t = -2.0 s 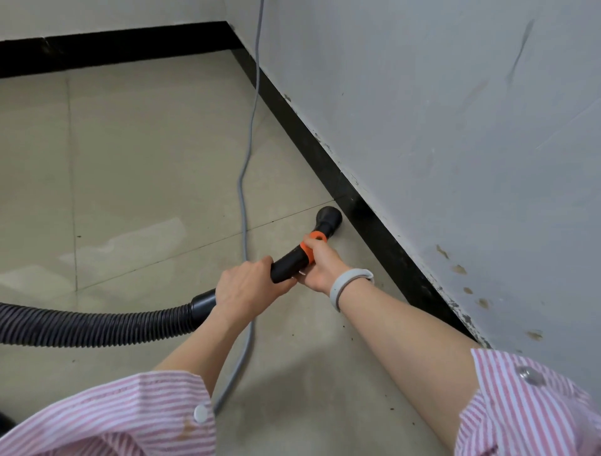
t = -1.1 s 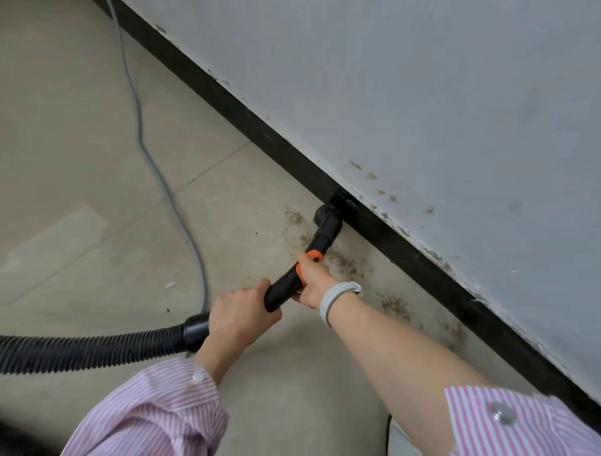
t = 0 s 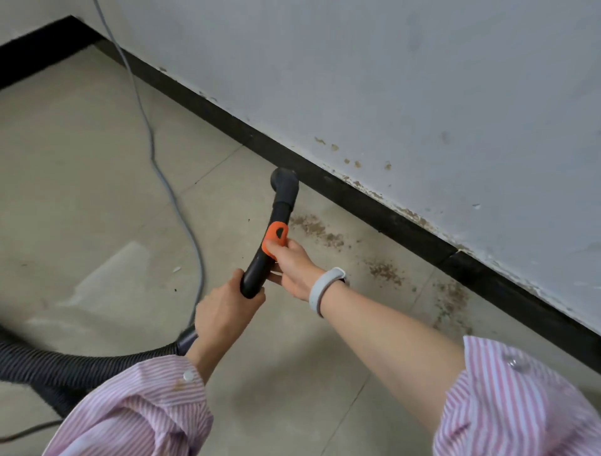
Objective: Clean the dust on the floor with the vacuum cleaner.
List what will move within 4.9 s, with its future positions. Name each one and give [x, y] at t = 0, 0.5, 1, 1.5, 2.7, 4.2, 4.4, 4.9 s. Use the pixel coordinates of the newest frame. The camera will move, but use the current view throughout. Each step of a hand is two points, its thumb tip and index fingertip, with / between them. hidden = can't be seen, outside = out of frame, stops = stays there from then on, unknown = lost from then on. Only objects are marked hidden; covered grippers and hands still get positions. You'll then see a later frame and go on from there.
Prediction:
black vacuum hose wand with orange collar: [261, 266] [233, 256] [220, 248] [244, 264] [256, 267] [305, 306] [312, 312] [226, 264]
left hand: [259, 287]/[244, 287] [234, 280]/[231, 275] [230, 264]/[225, 266] [253, 283]/[244, 285] [250, 288]/[240, 287] [305, 336]/[302, 331] [314, 341]/[309, 334] [235, 290]/[228, 285]
right hand: [266, 244]/[268, 246] [243, 231]/[246, 237] [222, 221]/[228, 225] [247, 237]/[252, 238] [253, 245]/[258, 246] [307, 277]/[311, 281] [321, 277]/[324, 287] [223, 236]/[225, 236]

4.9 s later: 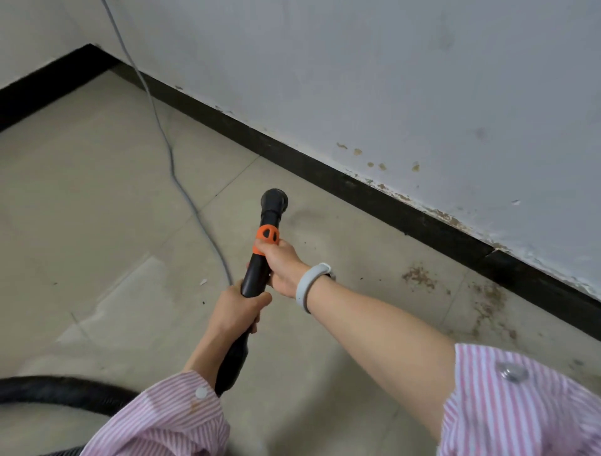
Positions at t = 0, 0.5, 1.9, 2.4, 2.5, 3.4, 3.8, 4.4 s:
black vacuum hose wand with orange collar: [256, 274] [243, 276] [305, 283] [339, 294] [347, 303] [440, 363] [487, 390] [555, 429]
left hand: [268, 300]/[260, 295] [250, 301]/[245, 300] [317, 311]/[313, 309] [341, 319]/[340, 310] [347, 330]/[347, 319] [430, 381]/[423, 368] [476, 406]/[466, 388] [543, 446]/[529, 419]
right hand: [252, 245]/[254, 246] [243, 251]/[243, 254] [307, 249]/[313, 252] [342, 268]/[344, 268] [353, 278]/[355, 279] [453, 333]/[452, 342] [501, 358]/[503, 368] [569, 398]/[574, 409]

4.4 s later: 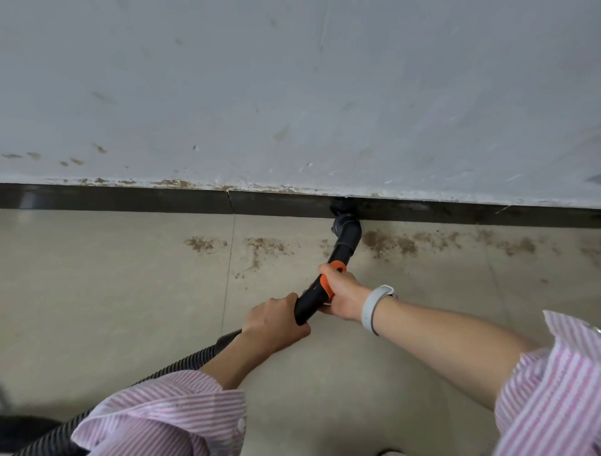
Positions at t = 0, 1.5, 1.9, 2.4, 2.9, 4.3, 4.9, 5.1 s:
black vacuum hose wand with orange collar: [312, 299] [123, 338] [160, 328] [221, 315] [292, 301] [131, 362] [185, 348] [212, 335]
left hand: [304, 317]/[296, 305] [134, 370]/[124, 371] [170, 359]/[165, 355] [228, 349]/[223, 344] [301, 332]/[296, 327] [135, 404]/[133, 395] [187, 387]/[182, 378] [213, 372]/[209, 364]
right hand: [314, 272]/[320, 276] [114, 305]/[137, 304] [158, 291]/[172, 298] [220, 281]/[232, 290] [294, 268]/[302, 278] [137, 319]/[165, 319] [194, 308]/[209, 314] [220, 299]/[232, 306]

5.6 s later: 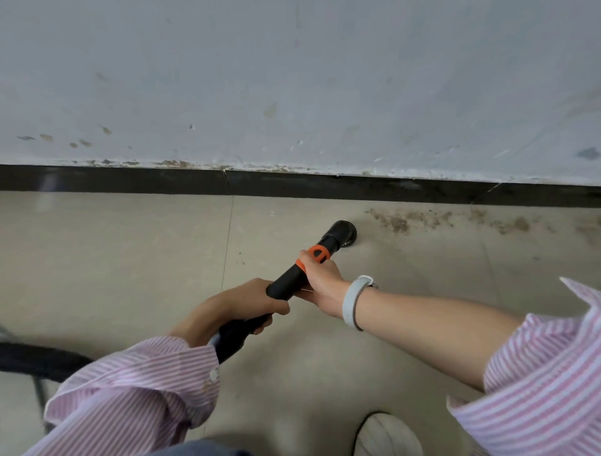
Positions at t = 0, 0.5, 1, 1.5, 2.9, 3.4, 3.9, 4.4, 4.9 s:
black vacuum hose wand with orange collar: [287, 283] [304, 284] [149, 323] [132, 352] [255, 310] [117, 351] [223, 327] [295, 260] [338, 253]
left hand: [285, 310]/[282, 304] [303, 311]/[297, 306] [152, 366]/[136, 374] [143, 369]/[127, 380] [267, 326]/[247, 334] [136, 375]/[112, 397] [225, 356]/[201, 363] [307, 274]/[285, 287] [343, 273]/[329, 263]
right hand: [299, 256]/[300, 265] [316, 255]/[316, 266] [154, 281]/[175, 287] [133, 311]/[159, 318] [274, 277]/[270, 291] [119, 306]/[122, 324] [236, 296]/[230, 310] [310, 230]/[312, 240] [336, 221]/[338, 232]

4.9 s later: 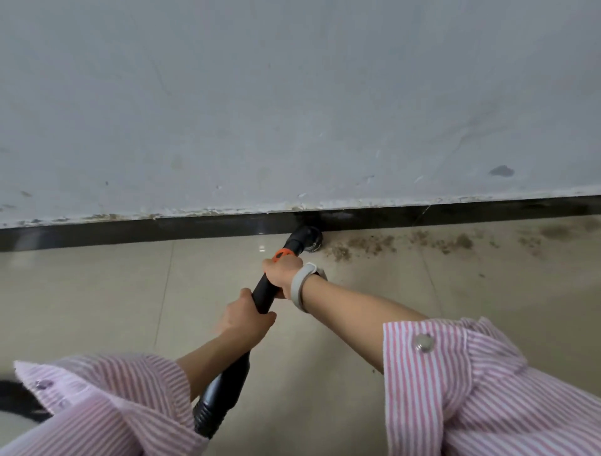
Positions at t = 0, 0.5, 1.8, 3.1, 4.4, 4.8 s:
black vacuum hose wand with orange collar: [265, 292] [272, 295] [413, 292] [319, 334] [419, 304] [354, 354]
left hand: [267, 313]/[254, 304] [276, 318]/[268, 315] [430, 312]/[417, 307] [334, 342]/[323, 347] [434, 318]/[419, 320] [370, 366]/[359, 366]
right hand: [261, 260]/[269, 269] [269, 265]/[277, 272] [405, 260]/[413, 260] [309, 294]/[318, 292] [410, 273]/[414, 277] [343, 312]/[347, 309]

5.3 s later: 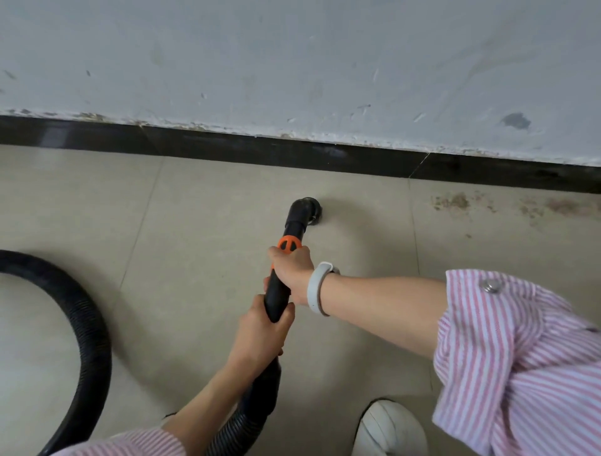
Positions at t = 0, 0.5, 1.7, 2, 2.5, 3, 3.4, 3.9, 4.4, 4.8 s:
black vacuum hose wand with orange collar: [278, 292] [322, 278] [374, 245] [414, 230] [415, 243] [420, 242] [406, 246] [451, 243] [509, 235] [474, 257]
left hand: [291, 303]/[280, 306] [334, 291]/[324, 293] [378, 260]/[362, 264] [421, 242]/[399, 250] [422, 250]/[408, 260] [429, 242]/[423, 266] [411, 246]/[411, 269] [458, 242]/[452, 266] [524, 233]/[505, 255] [483, 255]/[466, 279]
right hand: [263, 250]/[279, 255] [311, 238]/[322, 244] [383, 210]/[385, 220] [428, 192]/[434, 208] [429, 208]/[444, 212] [426, 207]/[433, 210] [409, 212]/[412, 214] [455, 212]/[456, 215] [510, 208]/[512, 212] [475, 218]/[474, 217]

